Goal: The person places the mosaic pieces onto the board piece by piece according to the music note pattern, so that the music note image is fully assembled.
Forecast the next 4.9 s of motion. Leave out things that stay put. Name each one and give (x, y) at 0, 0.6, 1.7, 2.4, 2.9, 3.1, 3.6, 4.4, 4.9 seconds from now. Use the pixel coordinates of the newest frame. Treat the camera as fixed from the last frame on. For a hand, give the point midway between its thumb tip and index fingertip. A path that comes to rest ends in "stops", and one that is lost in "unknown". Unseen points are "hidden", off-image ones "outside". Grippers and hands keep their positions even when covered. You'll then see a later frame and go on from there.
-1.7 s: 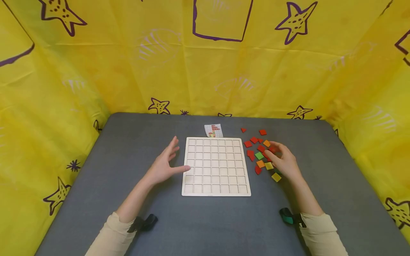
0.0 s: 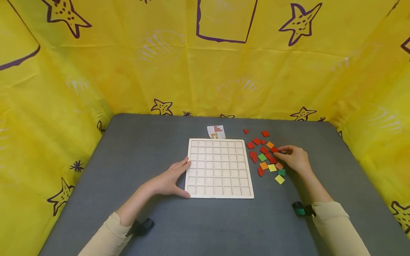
red square tile: (275, 150) (234, 148) (217, 144) stops
red triangle tile: (246, 132) (246, 132) (246, 132) (246, 132) (246, 132) (246, 131) (246, 132) (233, 137) (226, 144)
right hand: (275, 152) (234, 151) (217, 145) (240, 133) (248, 132) (248, 132) (247, 133) (232, 139) (225, 146)

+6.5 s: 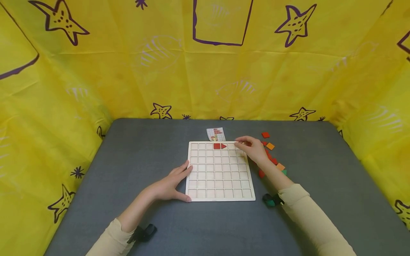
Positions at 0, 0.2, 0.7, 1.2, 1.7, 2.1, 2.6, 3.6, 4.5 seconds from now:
red square tile: (264, 151) (264, 151) (264, 151) (264, 151) (264, 151) (264, 151) (250, 148) (219, 152) (217, 153)
right hand: (234, 143) (243, 141) (263, 148) (266, 152) (266, 153) (265, 152) (250, 150) (218, 153) (230, 149)

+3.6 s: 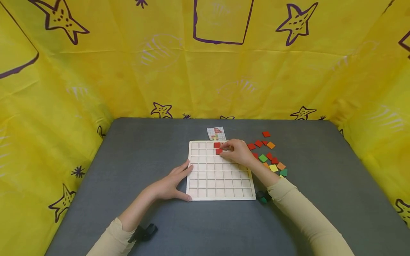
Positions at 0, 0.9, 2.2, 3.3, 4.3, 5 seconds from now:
red square tile: (251, 146) hidden (250, 145) (227, 152) stops
right hand: (218, 152) (230, 148) (251, 147) (228, 152) (242, 151) (254, 160)

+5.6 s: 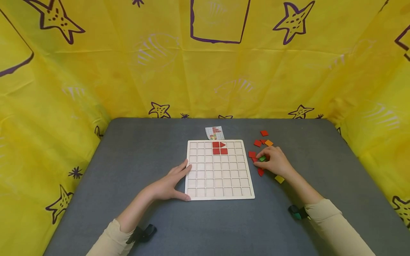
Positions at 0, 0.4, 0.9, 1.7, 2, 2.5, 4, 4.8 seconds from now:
red triangle tile: (255, 159) (255, 159) (255, 159) (238, 153) (232, 150) stops
red square tile: (258, 143) (258, 143) (258, 143) (258, 143) (258, 143) (258, 143) (258, 143) (247, 144)
right hand: (255, 163) (255, 163) (254, 163) (236, 155) (230, 153) (228, 153) (259, 145) (247, 146)

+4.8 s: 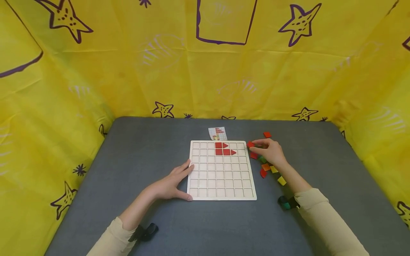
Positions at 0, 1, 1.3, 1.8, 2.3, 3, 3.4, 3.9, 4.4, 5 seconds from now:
red square tile: (250, 145) (220, 159) stops
red square tile: (254, 156) (254, 156) (254, 156) (254, 156) (254, 156) (254, 156) (254, 155) (254, 154) (239, 153) (228, 158)
right hand: (250, 147) (218, 160) (217, 160) (228, 156) (246, 154) (256, 157) (256, 157) (255, 156) (239, 156) (228, 160)

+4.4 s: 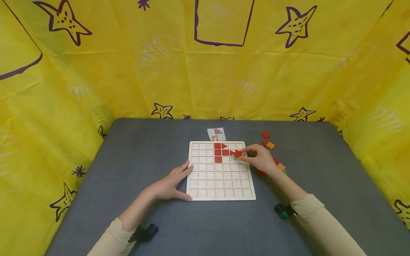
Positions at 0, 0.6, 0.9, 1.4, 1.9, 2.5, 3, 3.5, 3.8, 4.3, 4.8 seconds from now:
red square tile: (238, 154) (227, 158) stops
red square tile: (265, 134) (265, 134) (265, 134) (265, 134) (265, 134) (265, 134) (265, 134) (264, 135) (259, 135) (245, 147) (236, 159)
right hand: (238, 156) (227, 160) (226, 161) (231, 156) (250, 147) (265, 138) (267, 137) (267, 137) (261, 138) (246, 149) (237, 160)

